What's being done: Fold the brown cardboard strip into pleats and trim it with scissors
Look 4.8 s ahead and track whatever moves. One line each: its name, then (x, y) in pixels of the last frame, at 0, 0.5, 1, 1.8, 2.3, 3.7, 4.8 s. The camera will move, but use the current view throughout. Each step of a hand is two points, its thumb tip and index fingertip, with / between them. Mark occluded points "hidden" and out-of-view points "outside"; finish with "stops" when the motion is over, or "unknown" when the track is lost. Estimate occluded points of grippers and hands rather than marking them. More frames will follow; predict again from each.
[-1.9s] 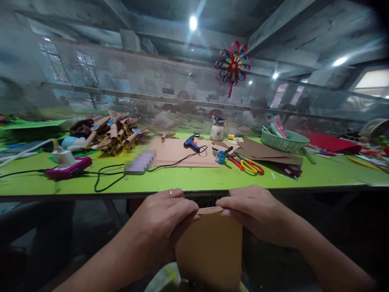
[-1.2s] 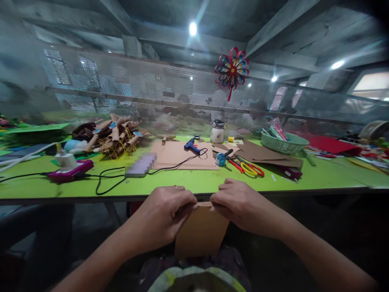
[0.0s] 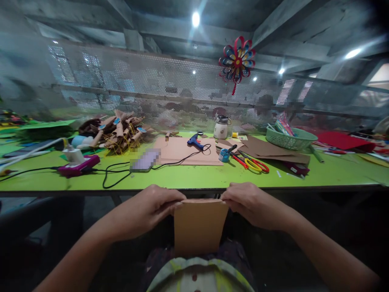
brown cardboard strip: (199, 226) (220, 243) (215, 239) (205, 216) stops
left hand: (182, 206)/(189, 208) (189, 198)/(193, 203) (232, 194)/(231, 197) (202, 173)/(196, 178) (198, 175)/(199, 175) (195, 176)/(195, 179) (197, 178)/(200, 179)
right hand: (227, 202)/(226, 209) (235, 199)/(219, 194) (226, 200)/(221, 201) (206, 174)/(204, 174) (207, 175)/(207, 175) (210, 175)/(210, 176) (216, 179)/(211, 178)

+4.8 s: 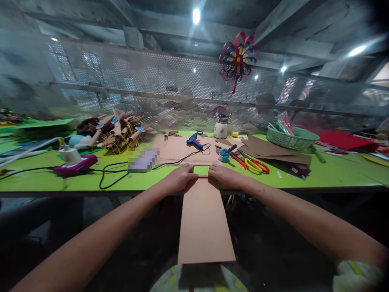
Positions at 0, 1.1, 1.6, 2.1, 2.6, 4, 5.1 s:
left hand: (195, 179)/(198, 180) (204, 172)/(197, 178) (207, 176)/(196, 181) (201, 187)/(204, 189) (205, 191)/(198, 194) (204, 181)/(205, 185) (198, 177)/(198, 180)
right hand: (215, 179)/(210, 179) (216, 178)/(211, 177) (217, 175)/(211, 170) (216, 185)/(215, 186) (216, 191)/(215, 190) (214, 185)/(211, 186) (203, 176)/(204, 179)

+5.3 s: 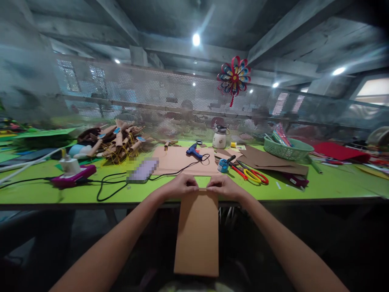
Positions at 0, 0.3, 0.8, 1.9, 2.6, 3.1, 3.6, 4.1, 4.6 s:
brown cardboard strip: (198, 231) (195, 228) (198, 230) (195, 248) (204, 252) (193, 219) (203, 225) (202, 227) (201, 229)
right hand: (207, 189)/(207, 192) (205, 193)/(204, 194) (203, 195)/(203, 196) (211, 196)/(210, 198) (218, 200)/(201, 184) (213, 176)/(212, 175) (201, 186)/(202, 186) (210, 187)/(209, 187) (205, 186)/(203, 186)

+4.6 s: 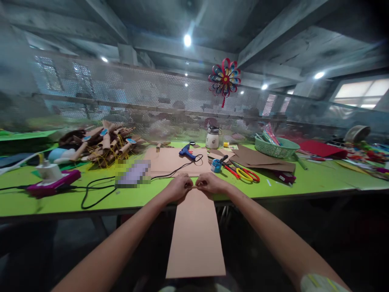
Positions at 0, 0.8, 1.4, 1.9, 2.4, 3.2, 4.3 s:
left hand: (192, 186)/(192, 188) (189, 186)/(189, 190) (190, 188)/(189, 192) (188, 190)/(192, 192) (189, 192)/(193, 193) (198, 185)/(187, 191) (194, 211)/(199, 211)
right hand: (199, 188)/(197, 187) (199, 188)/(200, 189) (204, 189)/(204, 190) (211, 190)/(207, 193) (208, 192)/(207, 193) (210, 192)/(205, 190) (213, 209)/(211, 210)

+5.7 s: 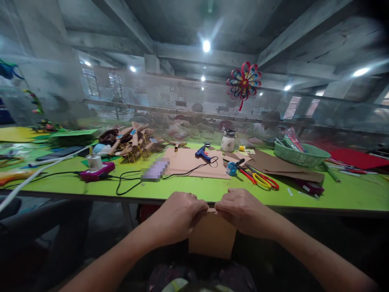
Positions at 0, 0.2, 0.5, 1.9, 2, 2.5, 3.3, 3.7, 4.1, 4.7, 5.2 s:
brown cardboard strip: (212, 235) (211, 240) (209, 245) (231, 263) (235, 257) (212, 223) (213, 232) stops
left hand: (202, 212)/(200, 219) (200, 208)/(196, 214) (202, 208)/(194, 216) (234, 213)/(237, 214) (227, 197)/(231, 197) (209, 186)/(210, 187) (203, 188)/(204, 190) stops
right hand: (219, 208)/(225, 217) (217, 206)/(224, 212) (225, 212)/(226, 215) (236, 224)/(230, 218) (231, 208)/(228, 204) (212, 189)/(213, 189) (216, 191)/(215, 191) (217, 191)/(215, 192) (218, 191)/(218, 193) (223, 194)/(220, 195) (218, 192)/(221, 193)

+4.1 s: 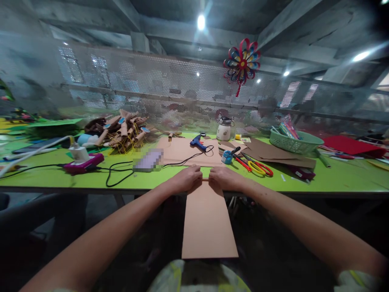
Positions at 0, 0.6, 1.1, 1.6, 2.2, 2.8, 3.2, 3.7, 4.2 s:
brown cardboard strip: (208, 218) (208, 218) (206, 218) (208, 218) (207, 218) (208, 219) (206, 219) (201, 217) (200, 231)
left hand: (201, 180)/(200, 182) (198, 180)/(202, 181) (199, 178)/(200, 180) (198, 179)/(199, 180) (196, 183)/(199, 183) (199, 178)/(196, 183) (205, 175)/(195, 178) (199, 178)/(195, 181) (202, 206)/(205, 210)
right hand: (213, 181)/(212, 182) (218, 183)/(214, 184) (213, 182)/(215, 181) (216, 180)/(214, 181) (216, 184)/(215, 184) (215, 186)/(215, 185) (217, 182)/(214, 181) (212, 176)/(211, 175) (215, 209)/(214, 212)

